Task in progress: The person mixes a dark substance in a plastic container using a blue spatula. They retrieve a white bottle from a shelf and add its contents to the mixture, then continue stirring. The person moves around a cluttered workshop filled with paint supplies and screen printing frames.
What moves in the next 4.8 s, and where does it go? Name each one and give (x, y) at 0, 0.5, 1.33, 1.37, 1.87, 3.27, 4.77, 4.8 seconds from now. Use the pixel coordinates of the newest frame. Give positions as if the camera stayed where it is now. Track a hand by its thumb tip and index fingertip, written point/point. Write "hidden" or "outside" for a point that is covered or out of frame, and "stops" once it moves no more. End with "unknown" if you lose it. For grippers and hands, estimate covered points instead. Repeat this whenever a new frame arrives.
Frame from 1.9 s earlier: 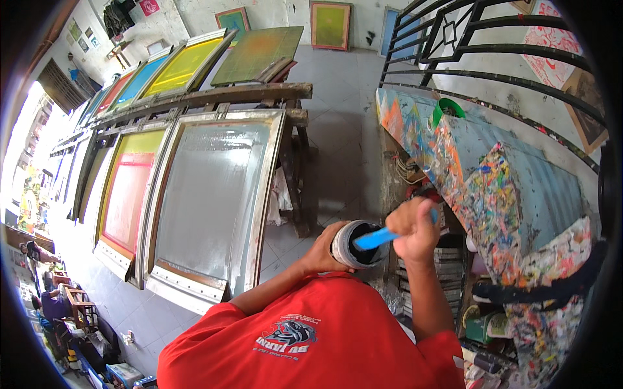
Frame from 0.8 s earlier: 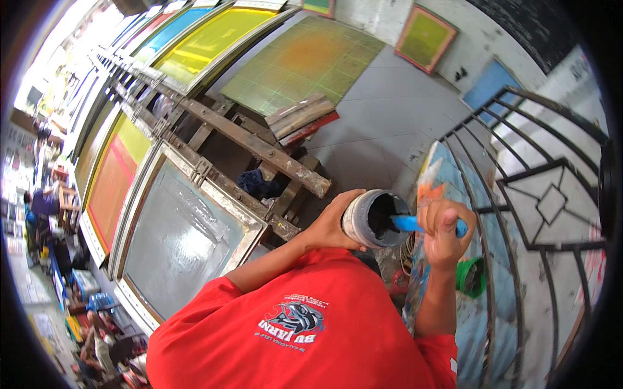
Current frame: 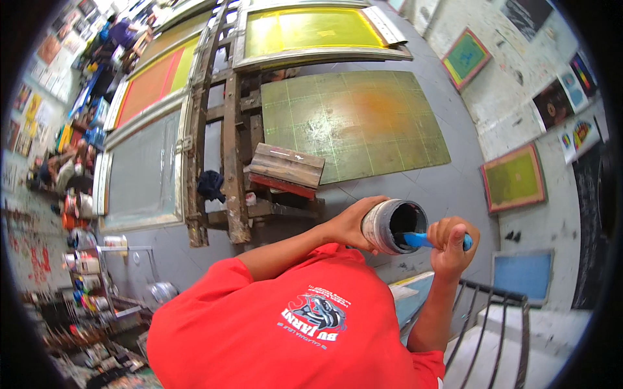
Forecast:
plastic jar of dark ink: (394, 227) (418, 149) (405, 126) (406, 126) (412, 120) (409, 129) (404, 133) (404, 134)
blue spatula: (428, 240) (456, 119) (430, 99) (430, 100) (424, 92) (425, 99) (432, 96) (431, 95)
left hand: (374, 256)/(390, 201) (416, 177)/(405, 132) (416, 147)/(387, 118) (416, 147)/(387, 118) (417, 141)/(391, 114) (416, 150)/(389, 119) stops
right hand: (468, 230)/(449, 248) (476, 110)/(469, 131) (427, 84)/(430, 97) (426, 86)/(430, 98) (438, 65)/(436, 80) (437, 71)/(436, 92) stops

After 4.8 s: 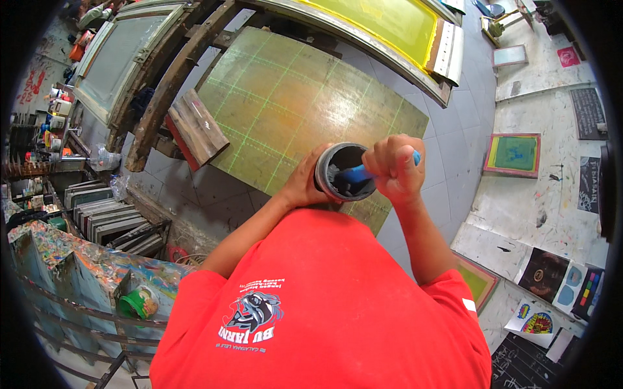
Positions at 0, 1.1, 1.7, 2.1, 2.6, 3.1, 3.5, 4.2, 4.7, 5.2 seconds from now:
blue spatula: (370, 171) (366, 177) (367, 163) (382, 167) (377, 156) (372, 189) (389, 163) (387, 160) (392, 162) (386, 172)
right hand: (412, 149)/(396, 172) (391, 146)/(388, 172) (402, 132)/(393, 156) (392, 142)/(395, 164) (411, 134)/(394, 150) (400, 157)/(393, 184) (390, 142)/(391, 167) (413, 140)/(405, 163) (456, 127)/(432, 152) (395, 149)/(395, 175)

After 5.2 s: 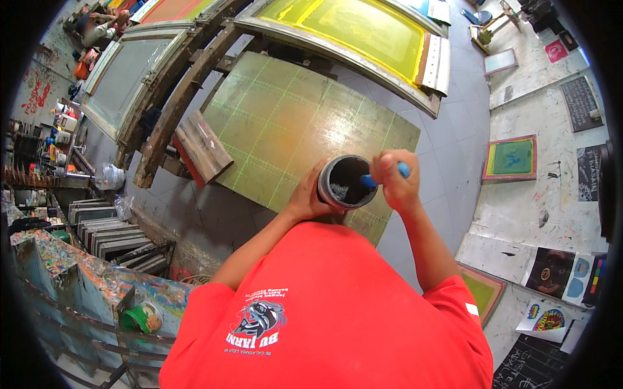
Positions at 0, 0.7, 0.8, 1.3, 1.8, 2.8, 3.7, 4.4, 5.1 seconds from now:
blue spatula: (378, 178) (393, 163) (383, 169) (378, 175) (360, 167) (376, 191) (382, 172) (381, 169) (358, 176)
right hand: (383, 156)/(387, 181) (456, 157)/(426, 173) (403, 171)/(396, 182) (417, 132)/(403, 161) (349, 161)/(359, 170) (396, 247)/(401, 226) (417, 127)/(406, 160) (420, 187)/(409, 190) (387, 160)/(375, 181)

